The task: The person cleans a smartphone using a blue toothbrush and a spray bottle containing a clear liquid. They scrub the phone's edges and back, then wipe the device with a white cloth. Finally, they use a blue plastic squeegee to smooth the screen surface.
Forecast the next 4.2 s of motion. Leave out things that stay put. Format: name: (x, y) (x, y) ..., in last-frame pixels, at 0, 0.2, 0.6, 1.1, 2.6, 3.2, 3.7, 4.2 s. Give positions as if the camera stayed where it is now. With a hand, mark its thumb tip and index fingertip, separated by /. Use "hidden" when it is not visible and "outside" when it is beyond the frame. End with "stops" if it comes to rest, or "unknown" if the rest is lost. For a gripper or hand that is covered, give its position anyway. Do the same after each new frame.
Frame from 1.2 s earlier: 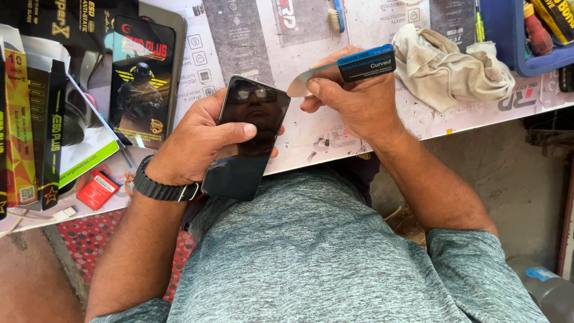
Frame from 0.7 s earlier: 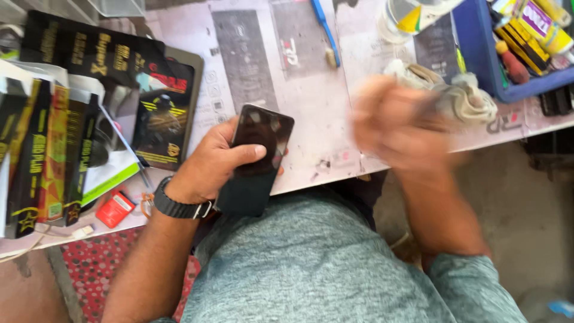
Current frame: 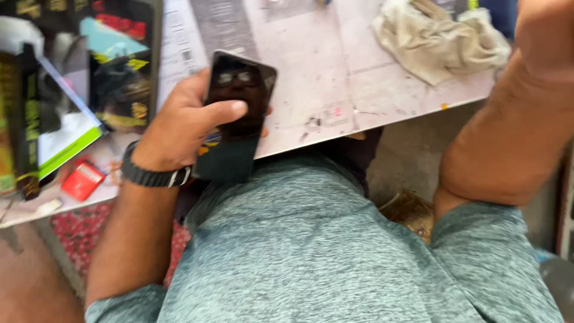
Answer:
black smartphone: (235, 117) (232, 117) (223, 107) (226, 106) (230, 106) (234, 106) stops
metal pry tool with blue and black handle: (373, 42) (360, 42) (338, 41) (323, 32) (326, 32) (329, 34) (329, 36) (328, 40)
left hand: (241, 111)/(253, 90) (241, 106)/(251, 83) (231, 98)/(250, 84) (231, 91)/(253, 82) (234, 92)/(254, 79) (223, 68)/(260, 75) (219, 61)/(260, 74) (220, 64)/(260, 77)

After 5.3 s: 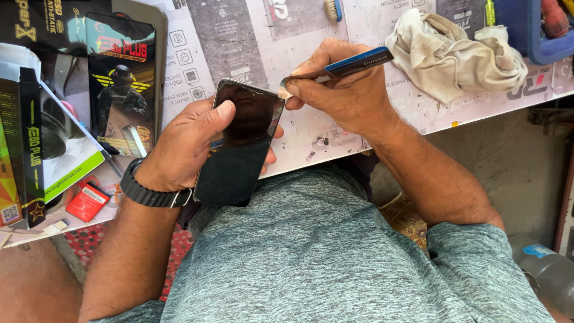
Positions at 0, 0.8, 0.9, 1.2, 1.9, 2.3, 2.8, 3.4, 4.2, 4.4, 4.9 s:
metal pry tool with blue and black handle: (335, 70) (332, 66) (332, 65) (330, 61) (328, 55) (329, 54) (328, 53) (327, 54) (322, 47) (327, 48) (325, 61)
left hand: (228, 103)/(268, 107) (227, 104)/(266, 107) (227, 104)/(266, 108) (225, 100)/(265, 108) (219, 98)/(264, 104) (220, 95)/(264, 106) (223, 96)/(264, 105) (224, 99)/(264, 109) (225, 104)/(266, 114) (222, 99)/(266, 108) (207, 90)/(259, 96)
right hand: (295, 84)/(300, 77) (293, 84)/(298, 75) (292, 84)/(298, 75) (289, 82)/(300, 77) (292, 79)/(295, 67) (291, 79)/(295, 70) (290, 80)/(294, 71) (288, 83)/(292, 74) (288, 86)/(289, 74) (291, 81)/(293, 71) (285, 75)/(288, 68)

